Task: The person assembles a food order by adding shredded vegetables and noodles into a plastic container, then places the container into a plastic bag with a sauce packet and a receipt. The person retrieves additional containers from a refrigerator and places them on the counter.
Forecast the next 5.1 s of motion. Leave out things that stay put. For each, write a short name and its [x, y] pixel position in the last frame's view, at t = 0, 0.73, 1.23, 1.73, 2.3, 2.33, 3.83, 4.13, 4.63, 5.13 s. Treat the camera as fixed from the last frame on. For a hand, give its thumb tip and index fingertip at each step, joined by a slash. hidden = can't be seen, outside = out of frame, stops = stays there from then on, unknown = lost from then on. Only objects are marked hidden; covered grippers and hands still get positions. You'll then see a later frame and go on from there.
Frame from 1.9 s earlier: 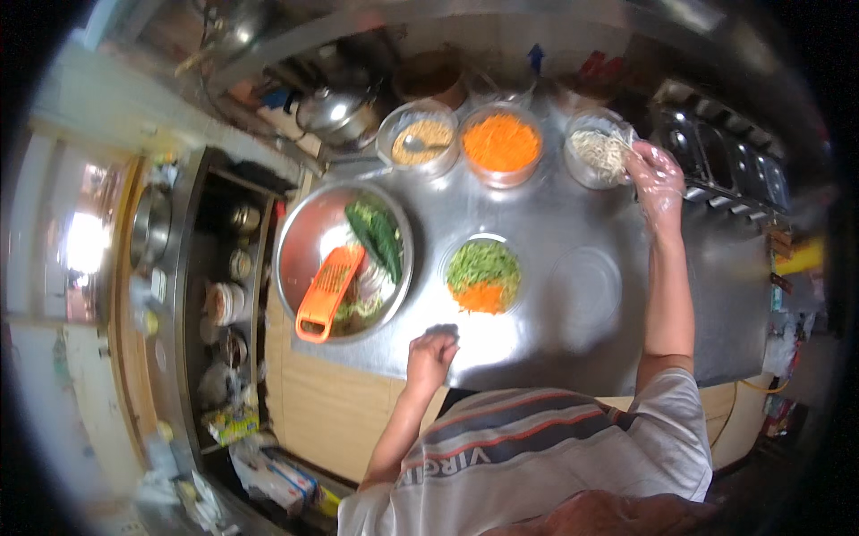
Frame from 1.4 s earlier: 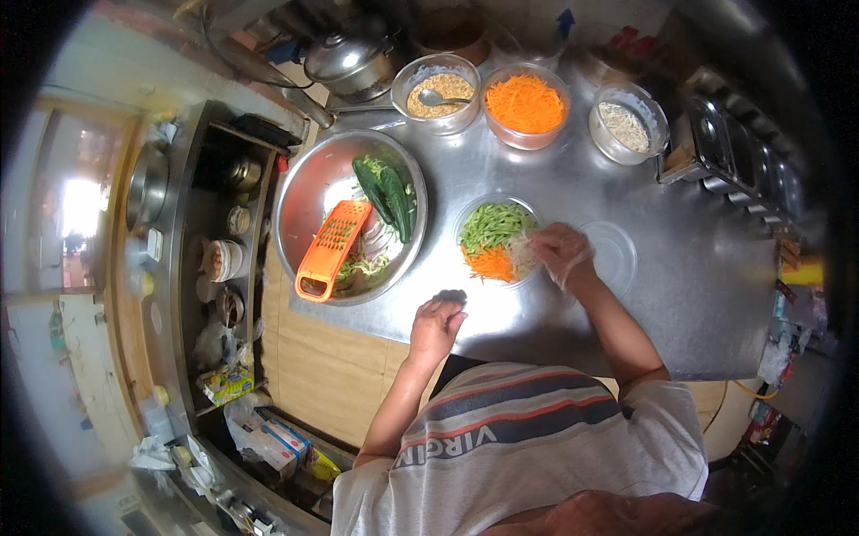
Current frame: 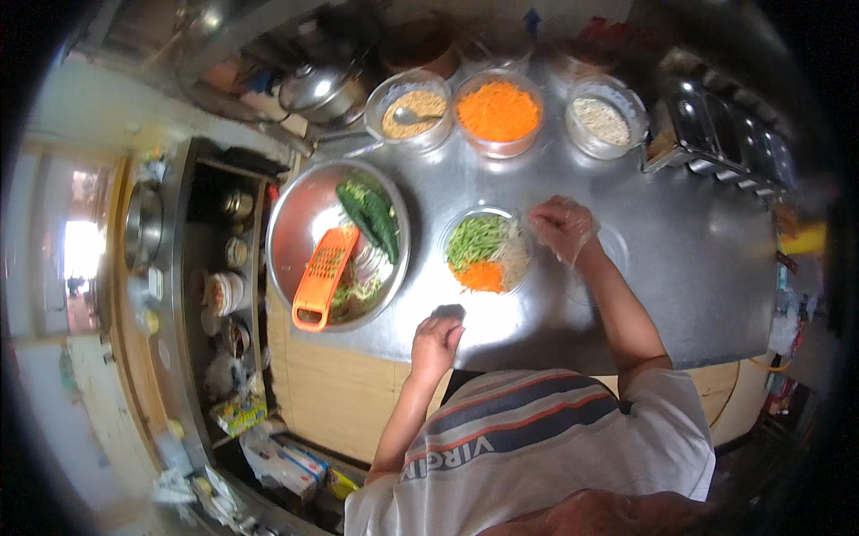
left hand: [462, 329]/[456, 326] [458, 332]/[453, 329] [462, 323]/[456, 320] [464, 328]/[458, 323] [466, 332]/[461, 329] [466, 331]/[461, 327] [447, 344]/[444, 342] [458, 332]/[453, 330] stops
right hand: [538, 223]/[536, 219] [614, 120]/[612, 117] [616, 117]/[618, 115] [538, 241]/[525, 230] [524, 243]/[516, 235] [525, 243]/[517, 236] [618, 106]/[617, 106] [620, 113]/[621, 109] [525, 254]/[521, 244] [515, 248]/[509, 228]

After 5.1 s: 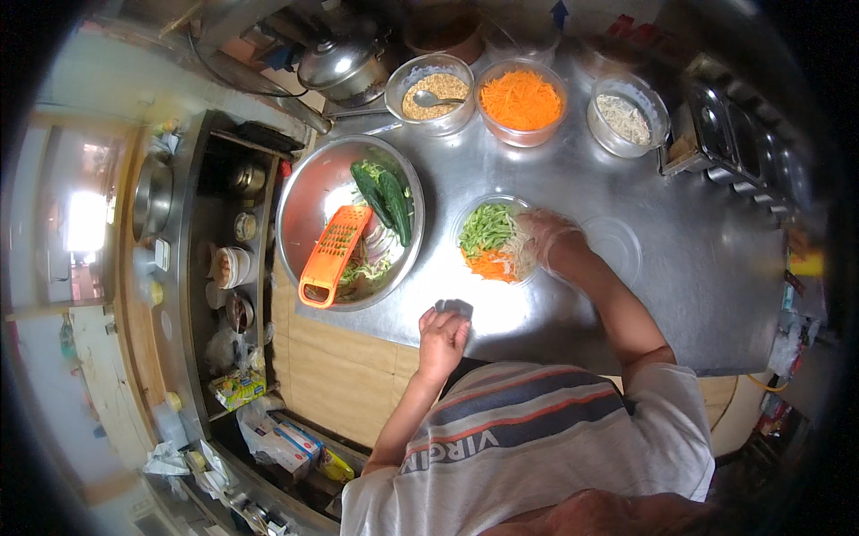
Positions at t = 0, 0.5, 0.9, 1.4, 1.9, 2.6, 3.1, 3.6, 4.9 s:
left hand: [468, 324]/[464, 321] [474, 325]/[471, 321] [463, 329]/[460, 327] [452, 345]/[448, 345] [469, 346]/[466, 346] [473, 341]/[470, 338] [455, 344]/[452, 339] [446, 342]/[444, 338] [441, 283]/[441, 267]
right hand: [529, 239]/[524, 218] [520, 240]/[515, 211] [563, 201]/[566, 179] [632, 122]/[631, 122] [628, 127]/[627, 124] [532, 254]/[526, 239] [534, 222]/[526, 211] [537, 233]/[540, 225] [492, 266]/[464, 265]

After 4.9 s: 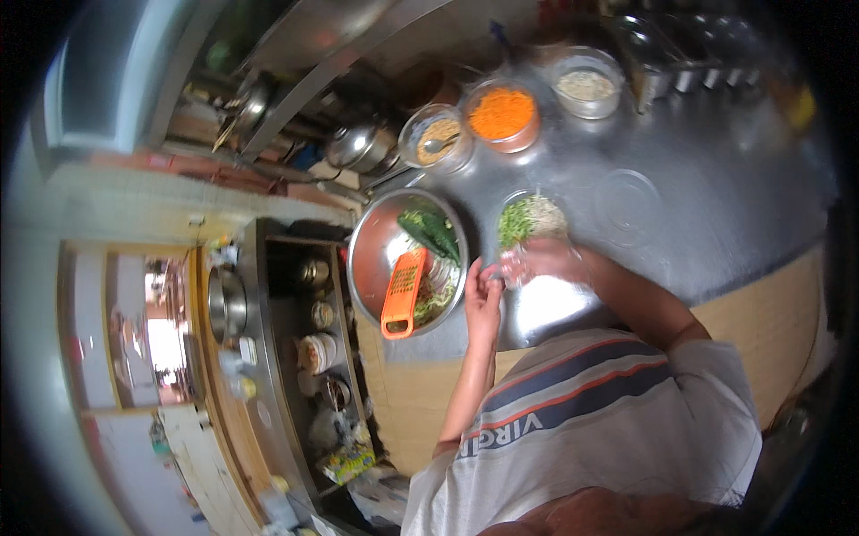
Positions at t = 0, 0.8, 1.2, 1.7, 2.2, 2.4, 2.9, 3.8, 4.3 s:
metal spoon: [440, 143] [440, 143] [440, 143] [438, 142] [441, 147] [438, 140] [445, 135] [524, 213] [441, 144]
clear disposable plastic glove: hidden [510, 288] [434, 270] [437, 258] stops
left hand: [494, 280]/[490, 268] [470, 287]/[461, 274] [405, 280]/[390, 278] [439, 314]/[422, 309] [479, 366]/[472, 362] [477, 364]/[471, 361] [482, 360]/[478, 358] [490, 343]/[488, 342] [485, 357]/[482, 355]
right hand: [524, 245]/[505, 256] [489, 272]/[471, 284] [502, 221]/[492, 223] [451, 132]/[457, 136] [449, 136]/[454, 132] [451, 128]/[457, 122] [462, 124]/[472, 119] [568, 209]/[560, 206] [464, 136]/[472, 145]

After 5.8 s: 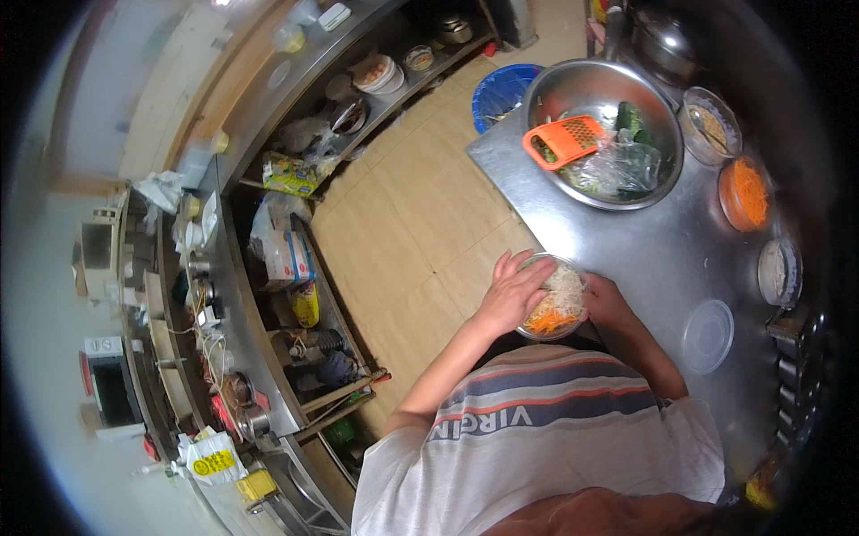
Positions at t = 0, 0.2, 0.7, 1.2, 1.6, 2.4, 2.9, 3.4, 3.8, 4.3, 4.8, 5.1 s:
clear round container of shredded vegetables: [550, 297] [526, 298] [535, 291] [491, 288] [485, 291] [376, 314] [309, 318] [260, 320] [242, 302] [231, 304] [222, 302] [223, 305]
clear round plastic lid: [707, 336] [707, 336] [707, 336] [705, 331] [652, 322] [449, 219] [345, 177] [253, 228] [230, 257] [219, 287] [215, 275] [216, 263]
left hand: [537, 292]/[543, 270] [517, 280]/[521, 263] [497, 276]/[504, 265] [453, 291]/[464, 285] [450, 303]/[463, 296] [371, 335]/[374, 330] [313, 343]/[315, 335] [264, 337]/[267, 333] [247, 319]/[247, 317] [233, 323]/[238, 321] [225, 315]/[222, 314] [229, 325]/[227, 328]
right hand: [585, 293]/[572, 287] [565, 293]/[552, 289] [574, 294]/[563, 280] [676, 333]/[687, 335] [624, 355]/[638, 343] [474, 227]/[476, 222] [351, 160]/[353, 159] [260, 208]/[259, 206] [236, 241]/[236, 240] [223, 271]/[225, 272] [223, 259]/[224, 259] [221, 246]/[223, 245]

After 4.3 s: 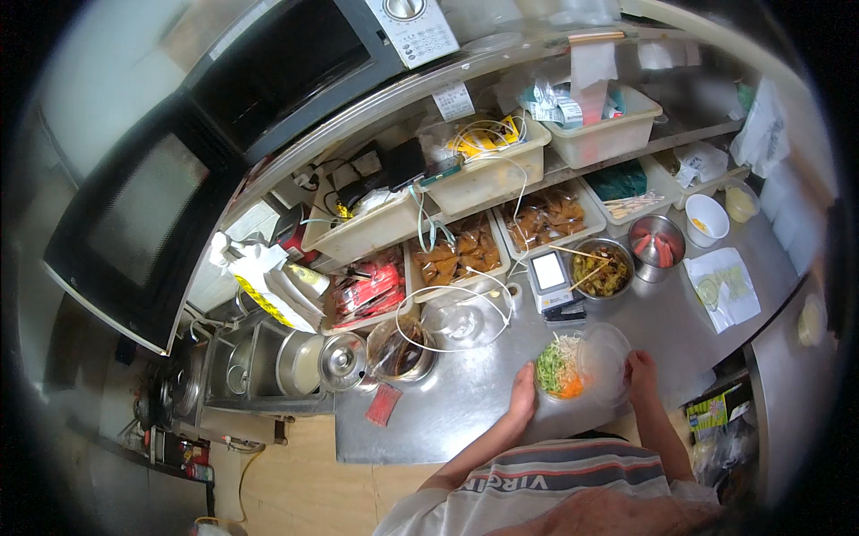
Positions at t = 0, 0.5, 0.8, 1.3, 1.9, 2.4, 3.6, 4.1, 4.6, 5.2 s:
clear round plastic lid: [603, 364] [630, 348] [649, 347] stops
left hand: [531, 365]/[537, 360] [547, 361]/[551, 349] [526, 364]/[522, 356] [499, 400]/[497, 396] [505, 410]/[504, 406] [498, 404]/[497, 404] [537, 532]/outside outside outside outside
right hand: [632, 352]/[630, 358] [655, 341]/[653, 348] [677, 331]/[679, 331] [645, 254]/[645, 247] [577, 276]/[574, 268] [621, 253]/[622, 255] [506, 362]/[506, 358] outside unknown

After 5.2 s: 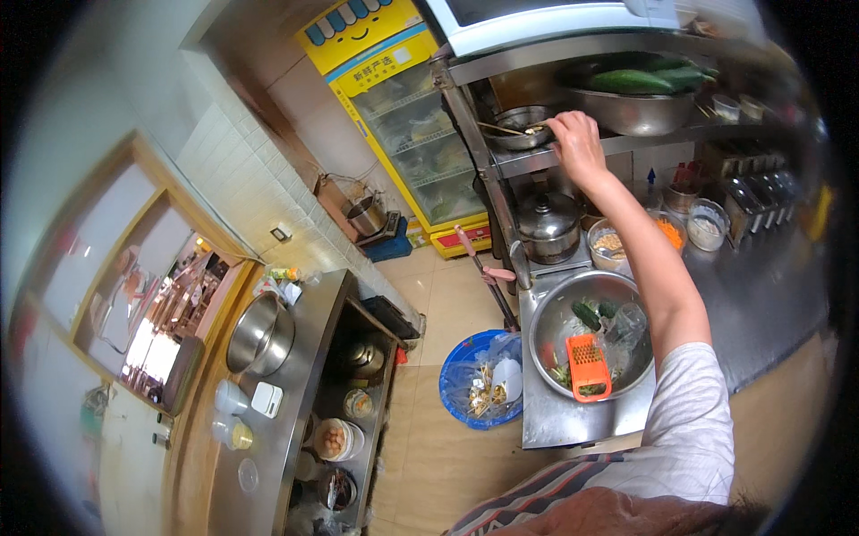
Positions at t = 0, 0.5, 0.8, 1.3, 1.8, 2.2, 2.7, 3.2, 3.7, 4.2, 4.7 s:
pair of pale wooden chopsticks: [542, 129] [563, 106] [445, 237] outside outside outside hidden hidden hidden hidden hidden
left hand: [452, 497]/[450, 504] [454, 503]/[454, 510] [452, 518]/[452, 524] outside/[358, 520] outside unknown
right hand: [559, 140]/[552, 124] [582, 108]/[578, 105] [533, 229]/[523, 221] [368, 522]/[364, 524] outside outside unknown

